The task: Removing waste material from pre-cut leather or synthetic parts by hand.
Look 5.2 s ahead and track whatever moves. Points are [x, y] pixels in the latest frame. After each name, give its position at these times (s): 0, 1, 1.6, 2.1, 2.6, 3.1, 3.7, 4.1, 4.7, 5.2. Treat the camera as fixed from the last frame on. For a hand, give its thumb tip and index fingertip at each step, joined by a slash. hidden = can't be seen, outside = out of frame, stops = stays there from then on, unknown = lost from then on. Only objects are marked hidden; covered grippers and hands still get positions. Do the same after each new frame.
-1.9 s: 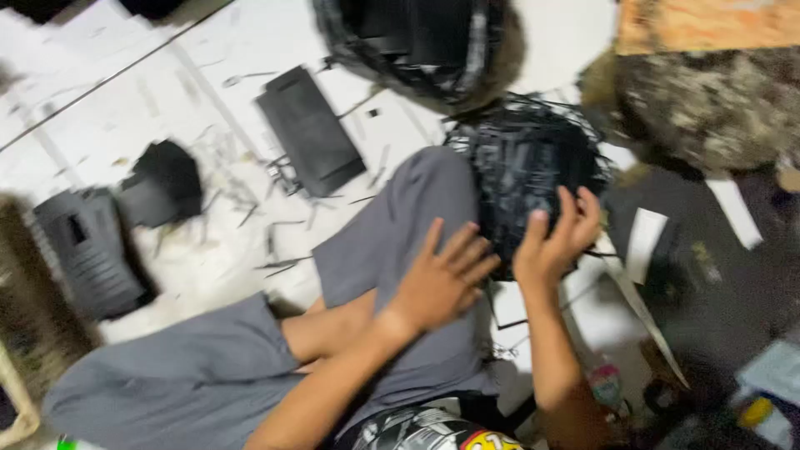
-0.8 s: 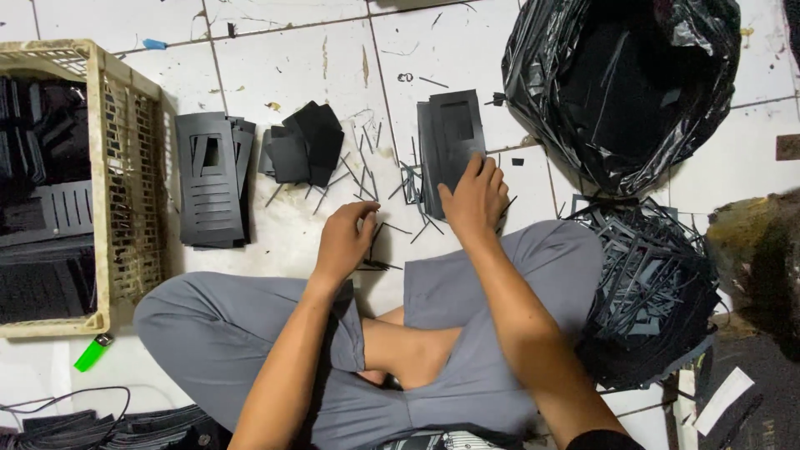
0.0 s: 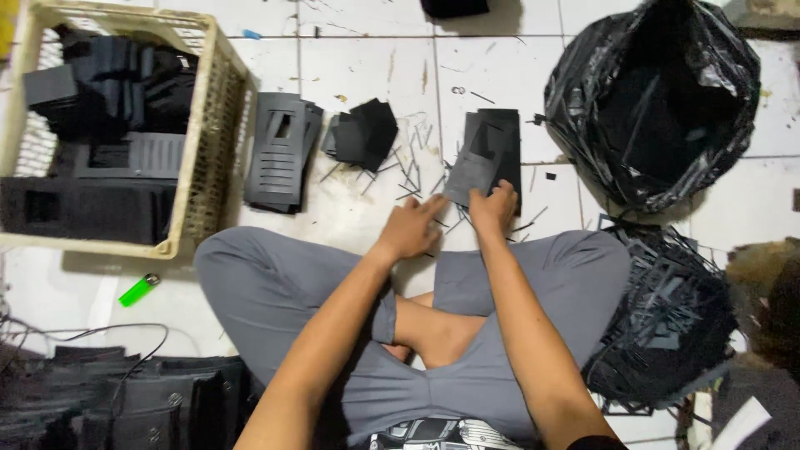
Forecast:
black die-cut leather panel with window and slots: [478, 165] [409, 212] [420, 227] [413, 221] [409, 219] [412, 218] stops
left hand: [436, 232]/[444, 200] [402, 210]/[406, 211] [416, 214]/[418, 221] [421, 218]/[421, 222] [400, 203]/[402, 207] [422, 219]/[418, 222] [414, 213]/[416, 214] [425, 220]/[420, 222] [422, 219]/[422, 224] [427, 218]/[416, 220]
right hand: [477, 192]/[500, 184] [436, 238]/[434, 223] [425, 232]/[446, 200] [426, 220]/[425, 223] [450, 213]/[442, 211] [420, 227]/[425, 225] [425, 227]/[425, 227] [428, 228]/[430, 227] stops

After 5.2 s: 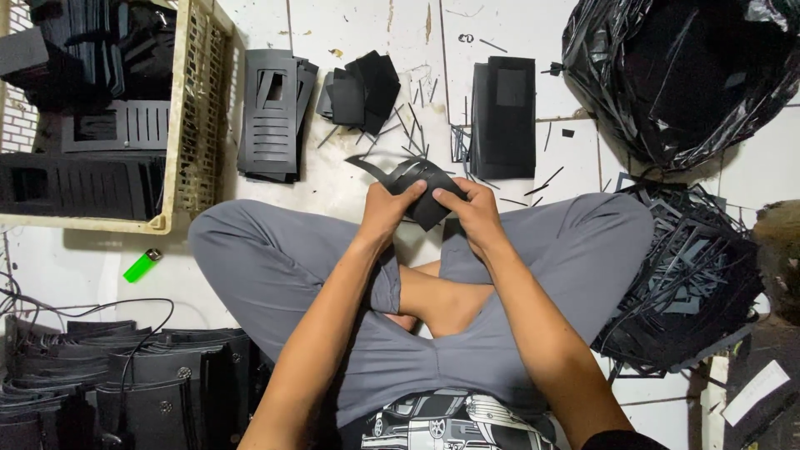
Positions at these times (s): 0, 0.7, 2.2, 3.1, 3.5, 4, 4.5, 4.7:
black die-cut leather panel with window and slots: [420, 186] [422, 185] [418, 177] [405, 173] stops

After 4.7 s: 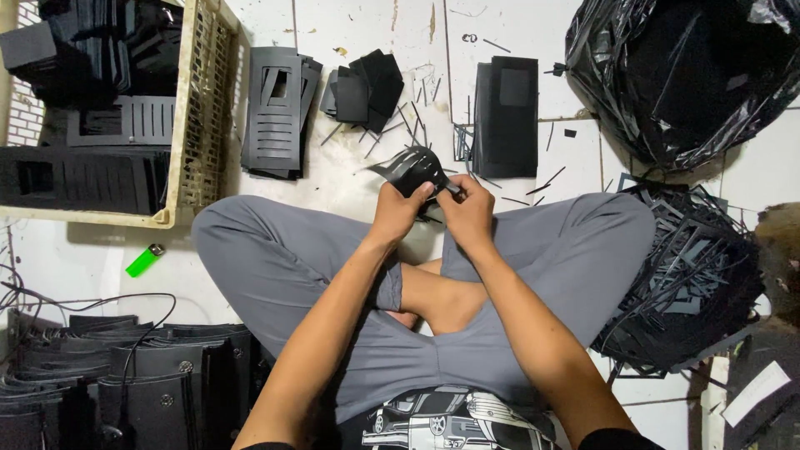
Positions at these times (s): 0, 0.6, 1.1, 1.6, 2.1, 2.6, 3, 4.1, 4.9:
black die-cut leather panel with window and slots: [415, 170] [415, 176] [416, 177] [418, 172] [415, 173] [418, 175] [433, 170] [421, 160] [433, 163]
left hand: [432, 186]/[428, 181] [422, 181]/[422, 175] [422, 180]/[418, 173] [416, 174]/[413, 171] [425, 182]/[417, 175] [426, 181]/[417, 179] [407, 171]/[417, 175] [401, 167]/[416, 168] [403, 166]/[422, 176]
right hand: [444, 193]/[443, 184] [445, 199]/[433, 188] [433, 198]/[438, 192] [457, 180]/[441, 173] [446, 193]/[434, 181] [428, 195]/[432, 191] [426, 207]/[431, 203] [482, 168]/[482, 165] [422, 188]/[424, 190]

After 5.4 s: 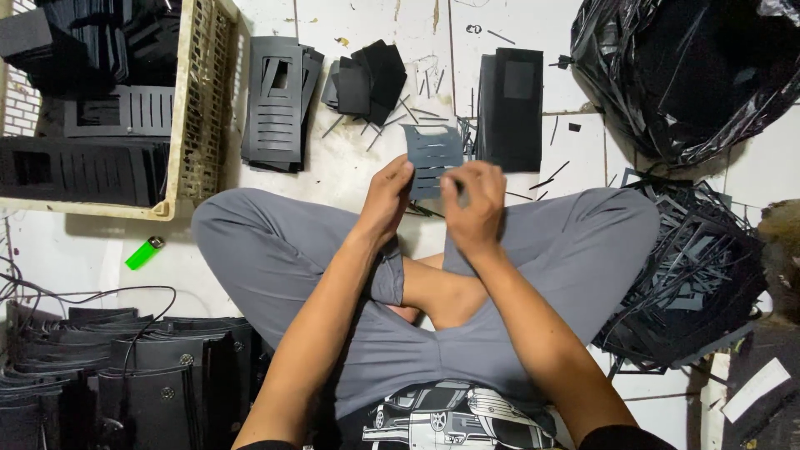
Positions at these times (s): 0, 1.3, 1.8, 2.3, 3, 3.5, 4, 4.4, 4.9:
black die-cut leather panel with window and slots: [432, 155] [441, 155] [430, 170] [434, 172] [428, 167] [399, 185] [265, 95] [265, 102] [265, 102]
left hand: [413, 162]/[424, 148] [415, 175]/[425, 160] [427, 177]/[436, 172] [415, 170]/[417, 147] [399, 160]/[406, 162] [376, 172]/[379, 153] [224, 101]/[205, 82] [275, 136]/[268, 122] [332, 141]/[336, 130]
right hand: [448, 178]/[446, 179] [456, 170]/[455, 165] [429, 174]/[436, 163] [492, 169]/[501, 146] [464, 166]/[456, 150] [415, 184]/[413, 168] [305, 120]/[315, 97] [381, 244]/[380, 242] [486, 156]/[493, 140]

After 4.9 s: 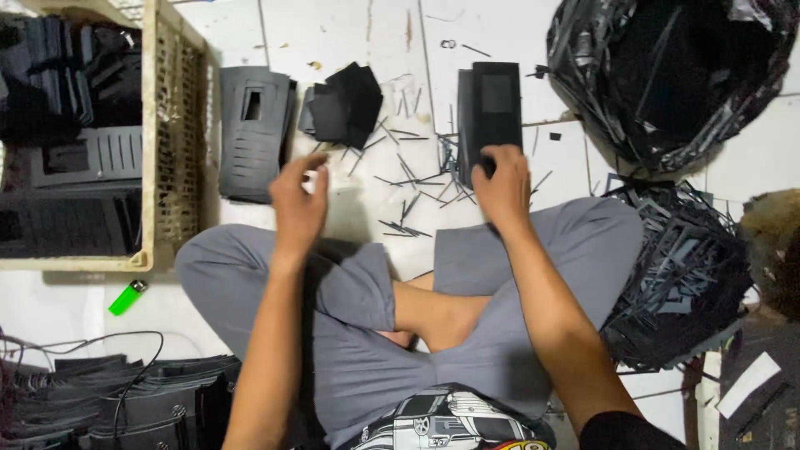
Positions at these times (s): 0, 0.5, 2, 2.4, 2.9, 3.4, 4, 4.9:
black die-cut leather panel with window and slots: [498, 122] [496, 126] [424, 203] [421, 191] [418, 188] [420, 194] [419, 185] [418, 182]
left hand: [323, 169]/[326, 157] [423, 193]/[432, 187] [414, 181]/[415, 182] [422, 185]/[419, 184] [405, 173]/[407, 175] [420, 186]/[416, 184] [417, 182]/[409, 182] [423, 180]/[412, 179]
right hand: [477, 170]/[483, 154] [496, 162]/[523, 139] [423, 193]/[426, 190] [425, 192]/[429, 193] [422, 190]/[425, 193] [424, 190]/[426, 192] [427, 187]/[428, 186] [429, 183]/[432, 188]

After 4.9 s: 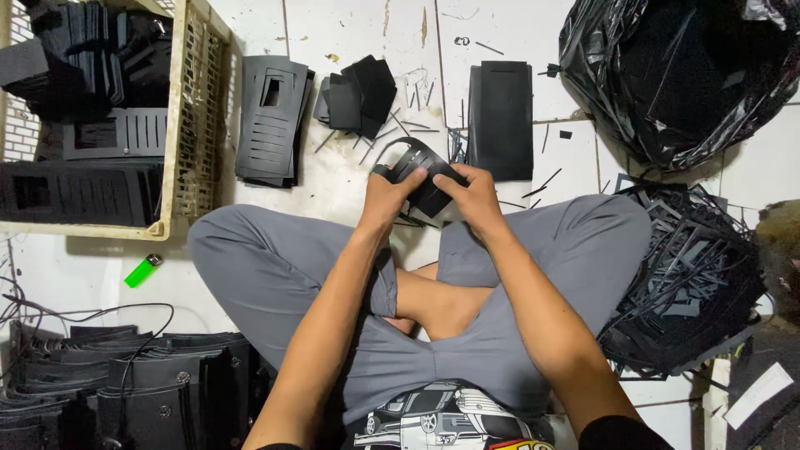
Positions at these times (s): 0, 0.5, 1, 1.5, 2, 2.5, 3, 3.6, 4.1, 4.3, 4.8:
black die-cut leather panel with window and slots: [424, 175] [421, 171] [419, 169] [420, 169] [412, 162] [414, 161] [410, 159] [415, 170] [416, 180] [416, 180] [420, 185]
left hand: [428, 172]/[418, 172] [422, 173]/[415, 182] [423, 176]/[420, 180] [426, 175]/[408, 176] [433, 178]/[425, 180] [431, 177]/[416, 168] [440, 177]/[423, 168] [395, 157]/[404, 159] [397, 162]/[414, 167] [398, 164]/[412, 170] [408, 161]/[417, 183]
right hand: [434, 176]/[436, 180] [433, 181]/[434, 180] [438, 178]/[437, 175] [437, 176]/[439, 174] [440, 179]/[439, 178] [437, 176]/[436, 176] [445, 176]/[442, 171] [412, 218]/[408, 209] [425, 173]/[424, 166] [423, 173]/[423, 173] [430, 172]/[432, 173]

